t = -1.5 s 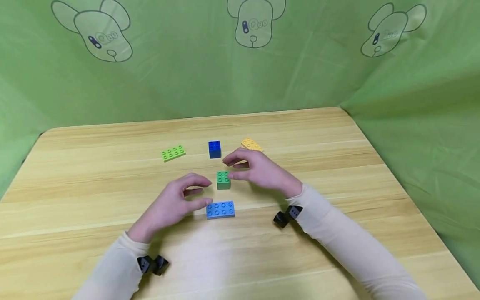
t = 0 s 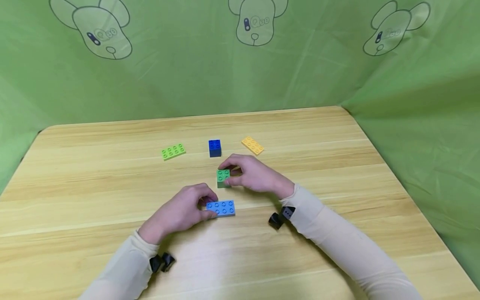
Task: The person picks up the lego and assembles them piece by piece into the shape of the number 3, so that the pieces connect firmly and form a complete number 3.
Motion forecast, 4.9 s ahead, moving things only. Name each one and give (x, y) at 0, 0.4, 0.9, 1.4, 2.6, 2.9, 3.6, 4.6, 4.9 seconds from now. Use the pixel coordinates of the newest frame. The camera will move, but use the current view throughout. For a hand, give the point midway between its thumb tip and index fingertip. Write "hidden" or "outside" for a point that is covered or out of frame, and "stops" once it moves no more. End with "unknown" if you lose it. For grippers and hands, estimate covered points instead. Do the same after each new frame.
green square lego brick: (223, 178) (224, 178) (226, 177) (226, 183) (226, 198) (227, 201) stops
right hand: (233, 175) (234, 174) (235, 174) (236, 180) (236, 198) (236, 200) stops

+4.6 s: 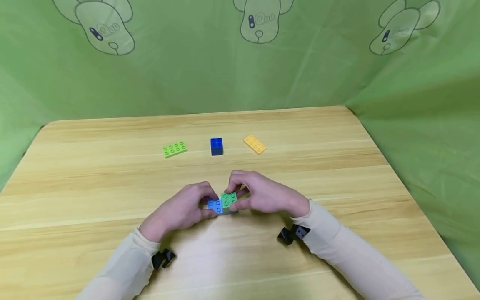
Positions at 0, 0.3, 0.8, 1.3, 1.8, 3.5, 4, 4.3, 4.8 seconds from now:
lime green flat lego plate: (175, 149) (175, 149) (175, 149) (175, 149) (175, 149) (176, 149) (177, 151) (179, 153) (181, 160)
left hand: (230, 207) (230, 207) (230, 206) (207, 165) (188, 143) (184, 151) (184, 153) (185, 155) (188, 161)

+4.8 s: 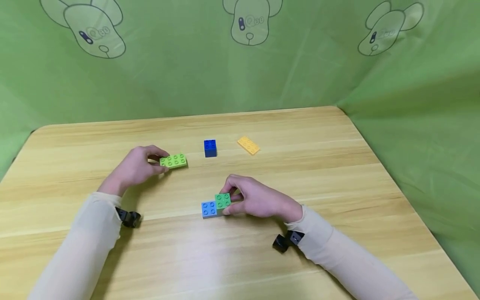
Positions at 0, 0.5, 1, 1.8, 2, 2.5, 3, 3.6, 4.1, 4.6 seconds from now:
lime green flat lego plate: (173, 162) (181, 168) (189, 171) (199, 175) (202, 178) (209, 183) (211, 187) (211, 191) (214, 196) (216, 199)
left hand: (181, 163) (189, 170) (197, 173) (206, 179) (208, 182) (214, 188) (217, 191) (217, 194) (220, 199) (222, 203)

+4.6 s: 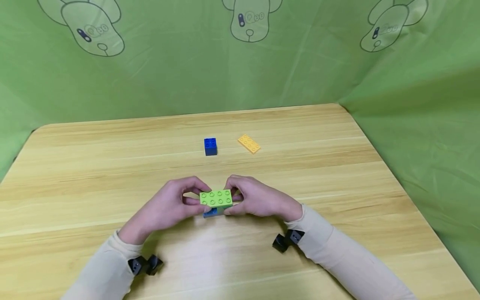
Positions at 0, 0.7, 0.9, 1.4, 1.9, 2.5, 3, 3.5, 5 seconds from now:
left hand: (222, 202) (224, 202) (224, 203) (223, 202) (223, 203) (222, 203) (221, 192) (214, 158) (221, 141)

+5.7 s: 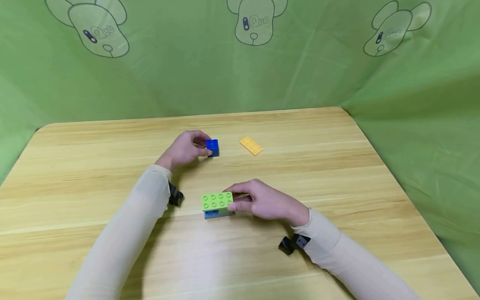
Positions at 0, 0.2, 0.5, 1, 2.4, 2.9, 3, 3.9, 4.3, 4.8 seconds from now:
dark blue square lego brick: (212, 148) (212, 148) (212, 148) (211, 150) (210, 157) (213, 163) (214, 164) (220, 172) (221, 177) (225, 189)
left hand: (224, 147) (223, 147) (223, 146) (222, 148) (221, 155) (224, 160) (224, 160) (230, 171) (230, 177) (234, 191)

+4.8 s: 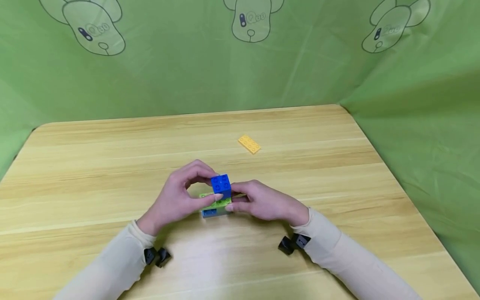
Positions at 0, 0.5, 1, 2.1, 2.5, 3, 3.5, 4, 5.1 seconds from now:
left hand: (231, 189) (234, 194) (234, 195) (235, 194) (235, 195) (236, 196) (237, 198) (238, 197) (235, 137)

